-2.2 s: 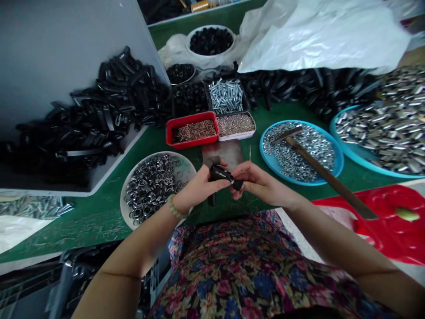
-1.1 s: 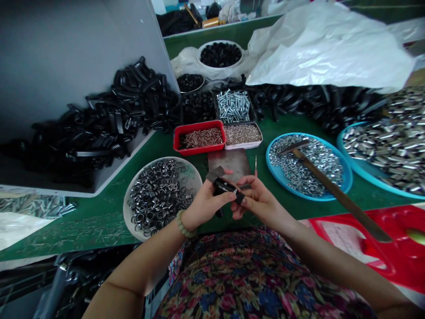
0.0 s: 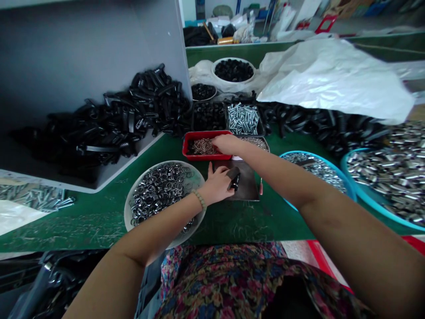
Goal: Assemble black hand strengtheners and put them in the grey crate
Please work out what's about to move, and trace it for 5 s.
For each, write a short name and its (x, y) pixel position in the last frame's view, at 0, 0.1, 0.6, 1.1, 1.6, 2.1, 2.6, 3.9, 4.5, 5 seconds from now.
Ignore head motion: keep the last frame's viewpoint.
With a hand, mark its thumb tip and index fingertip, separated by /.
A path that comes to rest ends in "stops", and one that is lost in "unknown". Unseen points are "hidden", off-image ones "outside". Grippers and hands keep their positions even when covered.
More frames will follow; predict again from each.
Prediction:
black hand strengthener handle with spring fitting: (234, 180) (235, 180) (235, 181) (235, 183) (236, 180) (235, 181) (234, 180) (243, 182) (242, 180) (245, 184)
wooden-handled hammer: (346, 210) (346, 210) (346, 210) (346, 210) (346, 210) (316, 185) (262, 174) (344, 208) stops
small copper rivet: hidden hidden (231, 146) (238, 173) (239, 176) hidden hidden hidden hidden hidden
left hand: (232, 189)/(239, 172) (232, 189)/(239, 172) (235, 190)/(236, 170) (235, 190)/(235, 169) (235, 189)/(235, 171) (235, 189)/(234, 171) (234, 188)/(235, 172) (238, 163)/(241, 171) (256, 182)/(238, 165) (262, 187)/(244, 165)
right hand: (217, 149)/(215, 148) (217, 148)/(215, 148) (232, 150)/(230, 149) (240, 171)/(239, 172) (238, 176)/(239, 177) (303, 178)/(305, 171) (266, 179)/(258, 171) unknown

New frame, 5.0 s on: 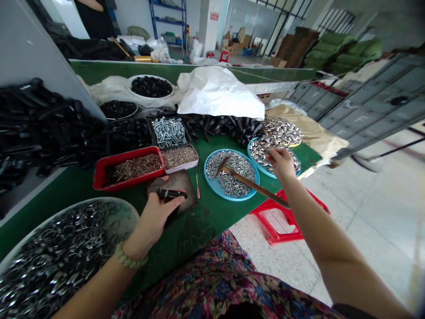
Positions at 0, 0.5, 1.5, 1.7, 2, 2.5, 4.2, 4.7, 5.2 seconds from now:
black hand strengthener handle with spring fitting: (171, 196) (175, 193) (167, 204) (173, 209) (171, 224) (170, 234) (172, 197) stops
curved black plastic handle: hidden hidden (246, 129) (236, 146) (197, 211) (199, 225) (167, 185) stops
silver metal clip: (268, 154) (187, 188) (154, 187) (164, 187) (168, 201) (170, 207) (184, 189) stops
left hand: (185, 193)/(169, 177) (184, 196)/(173, 173) (158, 189)/(160, 195) (164, 193)/(162, 202) (168, 206)/(163, 213) (173, 213)/(164, 222) unknown
right hand: (268, 150)/(270, 152) (190, 192)/(186, 187) (242, 126)/(240, 126) unknown

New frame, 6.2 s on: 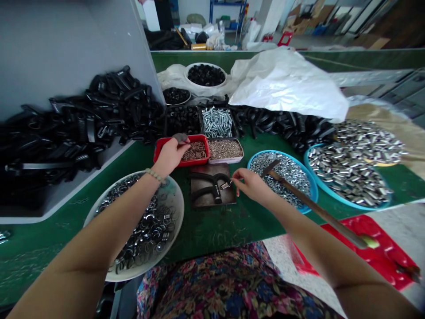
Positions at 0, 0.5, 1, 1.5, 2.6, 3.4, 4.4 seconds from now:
black hand strengthener handle with spring fitting: (211, 190) (215, 190) (216, 190) (215, 186) (206, 183) (205, 185) (208, 180)
curved black plastic handle: (209, 177) (217, 178) (218, 176) (218, 174) (219, 191) stops
wooden-handled hammer: (305, 199) (305, 199) (305, 199) (268, 193) (295, 194) stops
silver metal clip: (225, 186) (225, 186) (225, 186) (225, 186) (215, 176) (212, 175) (211, 174)
left hand: (189, 147)/(190, 144) (212, 179)/(218, 169) (214, 179)/(218, 175) (209, 192)/(213, 182) (206, 189)/(204, 194) (221, 140)/(220, 142) (209, 184)/(208, 184)
right hand: (232, 179)/(233, 181) (231, 183)/(228, 184) (248, 177)/(246, 168) (253, 181)/(248, 175) (233, 156)/(234, 153) (218, 170)/(215, 171) (218, 175)/(215, 175)

